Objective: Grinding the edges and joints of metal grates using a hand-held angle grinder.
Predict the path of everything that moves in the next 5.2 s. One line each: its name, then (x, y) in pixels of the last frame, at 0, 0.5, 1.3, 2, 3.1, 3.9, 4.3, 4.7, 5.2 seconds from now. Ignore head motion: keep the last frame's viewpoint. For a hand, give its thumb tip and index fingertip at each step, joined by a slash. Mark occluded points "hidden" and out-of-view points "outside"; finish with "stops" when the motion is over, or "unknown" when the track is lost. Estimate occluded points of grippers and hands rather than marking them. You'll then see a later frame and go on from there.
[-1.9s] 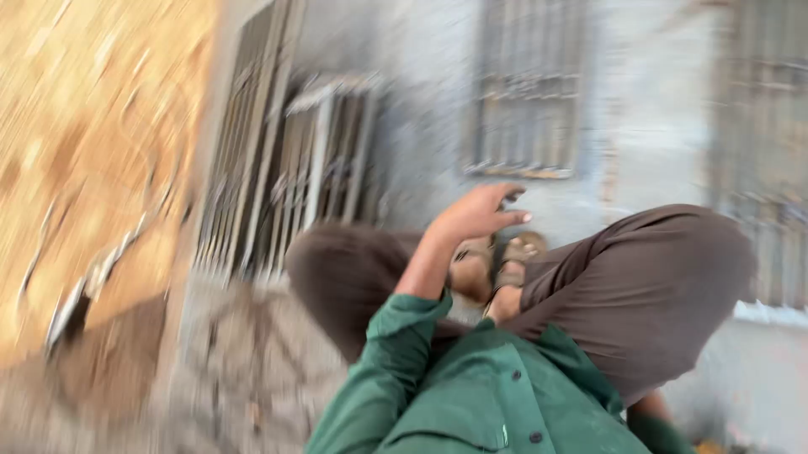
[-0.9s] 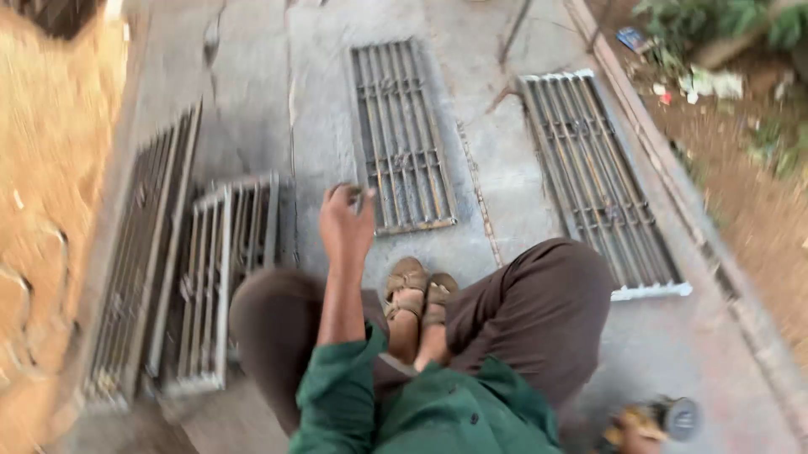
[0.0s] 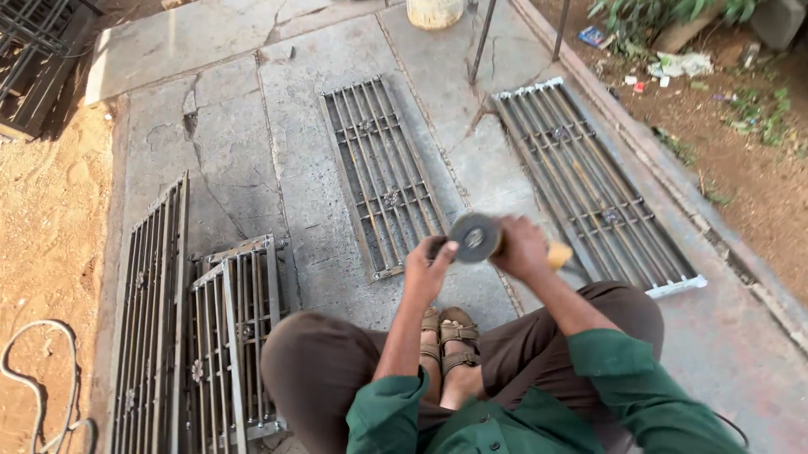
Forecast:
yellow angle grinder: (508, 246) (494, 266) (490, 266) (469, 272) (474, 273) (473, 280) stops
left hand: (460, 248)/(454, 243) (461, 252)/(458, 257) (513, 305)/(497, 279) (494, 298)/(483, 280) (499, 295)/(489, 282) (496, 297)/(486, 281) (496, 297)/(486, 283) (498, 302)/(482, 283) (497, 305)/(478, 282)
right hand: (496, 250)/(496, 222) (490, 282)/(488, 250) (482, 288)/(481, 257) (484, 295)/(477, 218) (497, 291)/(487, 226) (492, 273)/(492, 224) (502, 250)/(496, 228) (498, 277)/(499, 216) (501, 260)/(500, 224)

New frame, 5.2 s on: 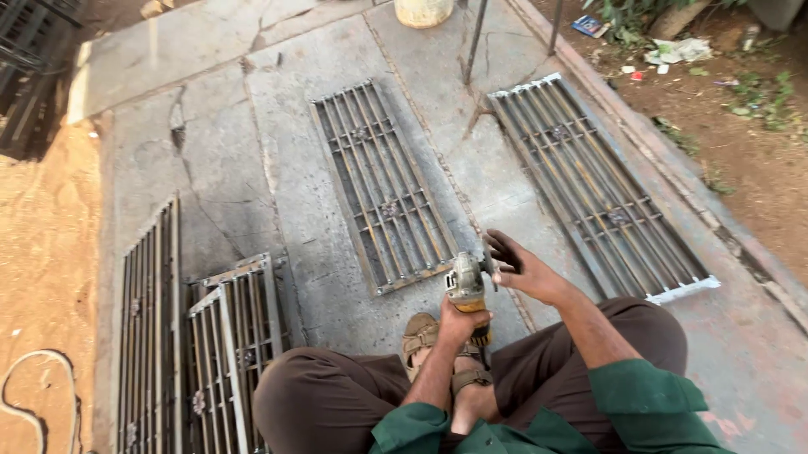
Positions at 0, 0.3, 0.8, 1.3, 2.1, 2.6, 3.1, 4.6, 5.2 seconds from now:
yellow angle grinder: (468, 296) (476, 294) (472, 294) (471, 290) (471, 287) (467, 289) (479, 269) (538, 229) (540, 241)
left hand: (492, 314)/(472, 290) (493, 315)/(472, 289) (492, 316)/(475, 288) (494, 312)/(483, 290) (494, 304)/(481, 284) (493, 304)/(479, 286) (496, 280)/(477, 268) (446, 271)/(446, 274) (542, 321)/(531, 293)
right hand: (494, 270)/(491, 231) (509, 249)/(507, 234) (506, 272)/(501, 229) (498, 253)/(484, 250) (495, 259)/(489, 270) (500, 269)/(496, 279) (486, 313)/(483, 275) (524, 262)/(526, 243) (523, 274)/(521, 253)

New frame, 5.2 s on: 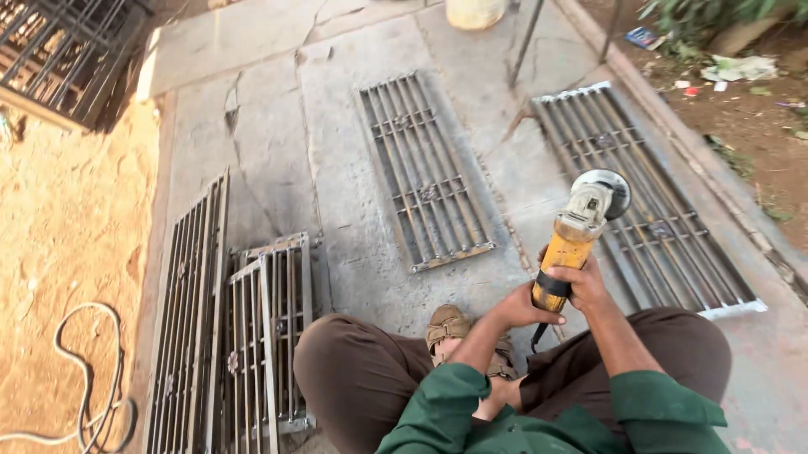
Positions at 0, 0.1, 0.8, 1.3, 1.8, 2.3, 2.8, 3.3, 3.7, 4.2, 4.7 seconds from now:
yellow angle grinder: (571, 243) (576, 244) (591, 252) (510, 288) (530, 265) (506, 281) (507, 282) (495, 284) (495, 277) (546, 268) (506, 283)
left hand: (557, 321)/(550, 292) (564, 325)/(554, 290) (547, 288)/(531, 252) (491, 231)/(486, 219) (478, 238)/(487, 234) (457, 219)/(481, 218) (449, 227)/(486, 227) (433, 237)/(472, 232) (431, 241)/(460, 227) (484, 233)/(500, 233) (430, 229)/(484, 219)
right hand: (550, 273)/(551, 252) (556, 271)/(553, 247) (554, 265)/(568, 249) (503, 309)/(513, 275) (511, 292)/(526, 266) (500, 309)/(511, 271) (502, 312)/(512, 276) (497, 317)/(503, 276) (494, 314)/(500, 277) (518, 296)/(526, 275) (497, 317)/(506, 284)

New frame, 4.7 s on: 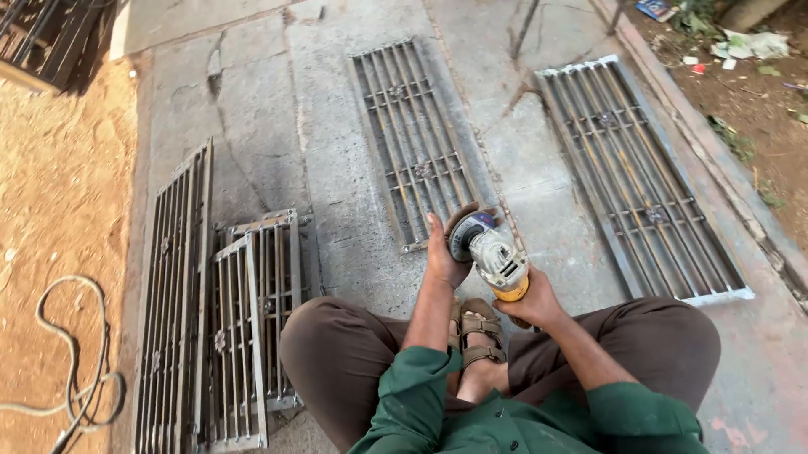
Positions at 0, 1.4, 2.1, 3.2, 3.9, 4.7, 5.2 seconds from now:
yellow angle grinder: (501, 267) (495, 286) (486, 305) (493, 275) (502, 261) (508, 269) (511, 270)
left hand: (426, 215)/(478, 205) (430, 229)/(477, 223) (451, 229)/(449, 226) (440, 218)/(463, 216) (370, 258)/(401, 190) (334, 280)/(387, 206) (348, 314)/(339, 263)
right hand: (494, 303)/(503, 270) (488, 314)/(495, 273) (499, 325)/(495, 284) (490, 308)/(494, 270) (491, 289)/(501, 256) (497, 292)/(512, 261) (496, 293)/(512, 263)

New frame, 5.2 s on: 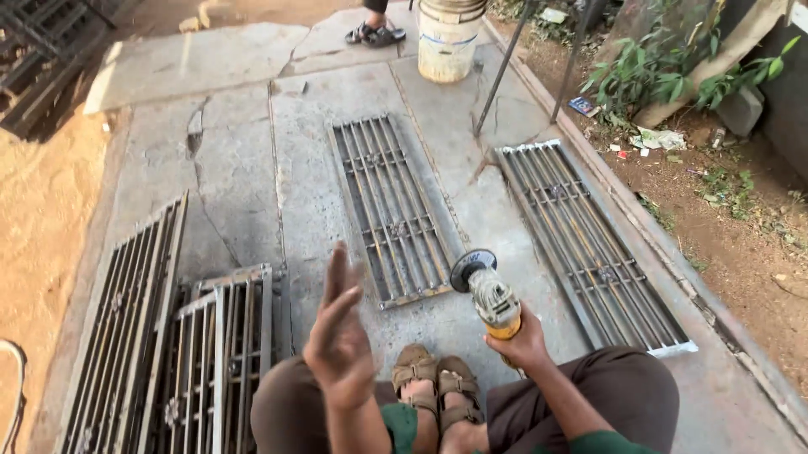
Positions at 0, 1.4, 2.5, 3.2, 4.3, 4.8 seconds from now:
yellow angle grinder: (497, 309) (506, 316) (489, 328) (482, 328) (491, 315) (488, 315)
left hand: (351, 349)/(343, 295) (443, 293)/(435, 278) (459, 285)/(453, 274) (378, 302)/(365, 236) (327, 265)/(289, 250) (337, 271)/(278, 274)
right hand: (484, 333)/(498, 302) (513, 332)/(522, 297) (498, 348)/(505, 309) (491, 350)/(497, 309) (492, 339)/(504, 300) (490, 340)/(501, 302)

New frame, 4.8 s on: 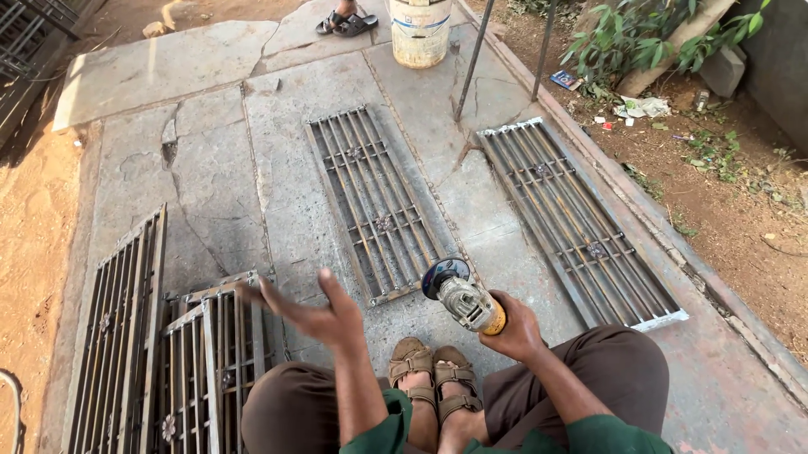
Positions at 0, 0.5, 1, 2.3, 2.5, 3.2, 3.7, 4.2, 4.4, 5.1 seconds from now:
yellow angle grinder: (476, 308) (476, 303) (479, 316) (522, 286) (542, 275) (537, 267) (531, 288) (537, 280) (530, 281) (525, 279)
left hand: (315, 279)/(253, 288) (376, 295)/(388, 274) (473, 302)/(437, 243) (432, 275)/(395, 241) (429, 264)/(398, 229) (305, 271)/(348, 221) (313, 288)/(347, 241) (317, 275)/(348, 238) (323, 273)/(349, 240) (352, 259)/(373, 237)
right hand: (480, 332)/(488, 293) (483, 329)/(492, 290) (486, 338)/(492, 298) (504, 312)/(515, 290) (523, 288)/(535, 260) (524, 281)/(524, 271) (523, 292)/(516, 283) (524, 292)/(514, 284) (518, 291)/(515, 278) (515, 293)/(512, 280)

